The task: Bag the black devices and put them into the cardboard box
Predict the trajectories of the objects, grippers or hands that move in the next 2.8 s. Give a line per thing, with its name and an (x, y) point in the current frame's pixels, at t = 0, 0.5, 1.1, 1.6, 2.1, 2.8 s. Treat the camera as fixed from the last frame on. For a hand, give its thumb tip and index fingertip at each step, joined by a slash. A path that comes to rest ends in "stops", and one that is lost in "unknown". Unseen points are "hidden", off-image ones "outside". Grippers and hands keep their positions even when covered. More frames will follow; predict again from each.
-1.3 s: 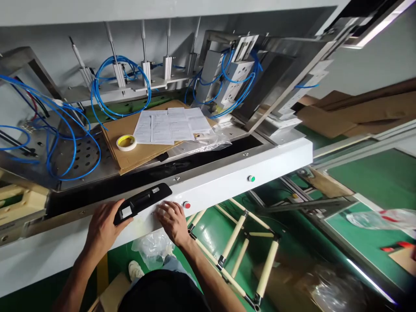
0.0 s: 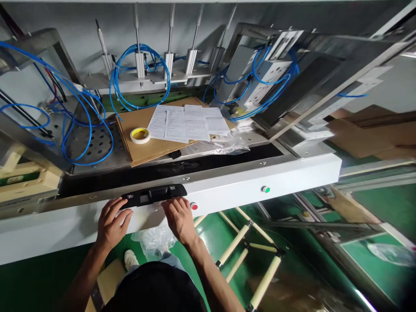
left hand: (130, 211)/(131, 211) (129, 208)/(131, 208) (126, 199)/(125, 195) (147, 204)/(147, 187) (146, 208)/(147, 196) (144, 200)/(144, 187)
right hand: (166, 206)/(159, 202) (179, 206)/(168, 199) (174, 194)/(166, 188) (172, 192)/(164, 183) (157, 205)/(149, 197) (152, 189)/(153, 183)

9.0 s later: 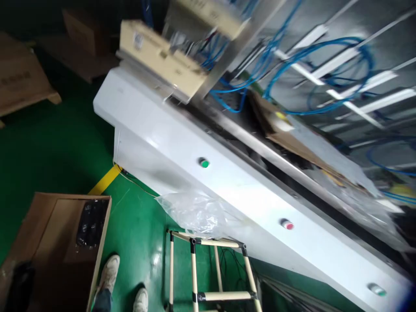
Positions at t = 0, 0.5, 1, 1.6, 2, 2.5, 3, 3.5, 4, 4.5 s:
black plastic switch panel: hidden hidden hidden (402, 167) (366, 162) (409, 98) outside outside (191, 13) hidden
clear plastic bag: hidden hidden hidden (251, 188) (249, 186) (238, 179) (239, 168) stops

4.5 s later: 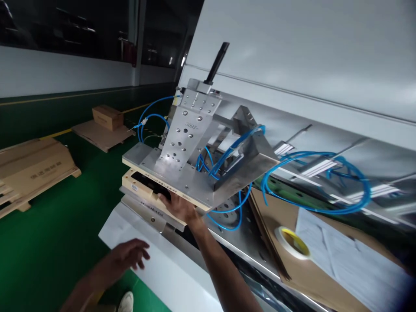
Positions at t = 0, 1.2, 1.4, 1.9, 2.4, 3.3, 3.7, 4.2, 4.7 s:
clear plastic bag: (243, 311) (243, 311) (243, 311) (243, 311) outside outside outside outside outside
left hand: (142, 246)/(148, 245) outside outside outside outside outside outside outside outside/(266, 309)

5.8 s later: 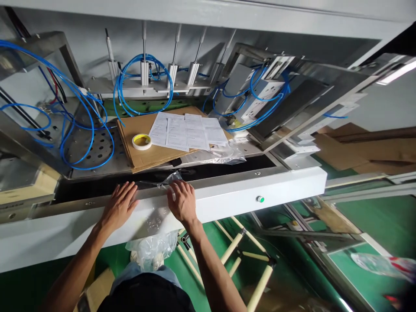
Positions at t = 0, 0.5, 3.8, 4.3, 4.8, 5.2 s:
left hand: (136, 200)/(138, 187) (135, 201)/(135, 188) outside outside outside outside

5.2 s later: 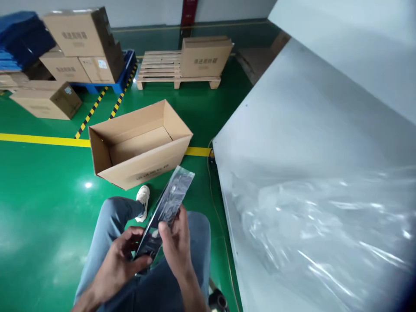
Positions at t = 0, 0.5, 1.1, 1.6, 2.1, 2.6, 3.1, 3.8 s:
black device in clear bag: (162, 217) (147, 258) (151, 269) (155, 268) (135, 276) (147, 242) (135, 226) (134, 244)
left hand: (151, 255)/(148, 235) (135, 267)/(140, 249) (137, 301)/(141, 266) (144, 293)/(146, 260) (124, 268)/(137, 273) (140, 271)/(142, 243) (128, 260)/(129, 237) (121, 247)/(134, 244)
right hand: (161, 216)/(167, 196) (147, 255)/(148, 242) (169, 261)/(180, 252) (175, 255)/(172, 253) (182, 248)/(182, 248) (147, 258)/(148, 271) (147, 255)/(150, 260) (155, 250)/(154, 251)

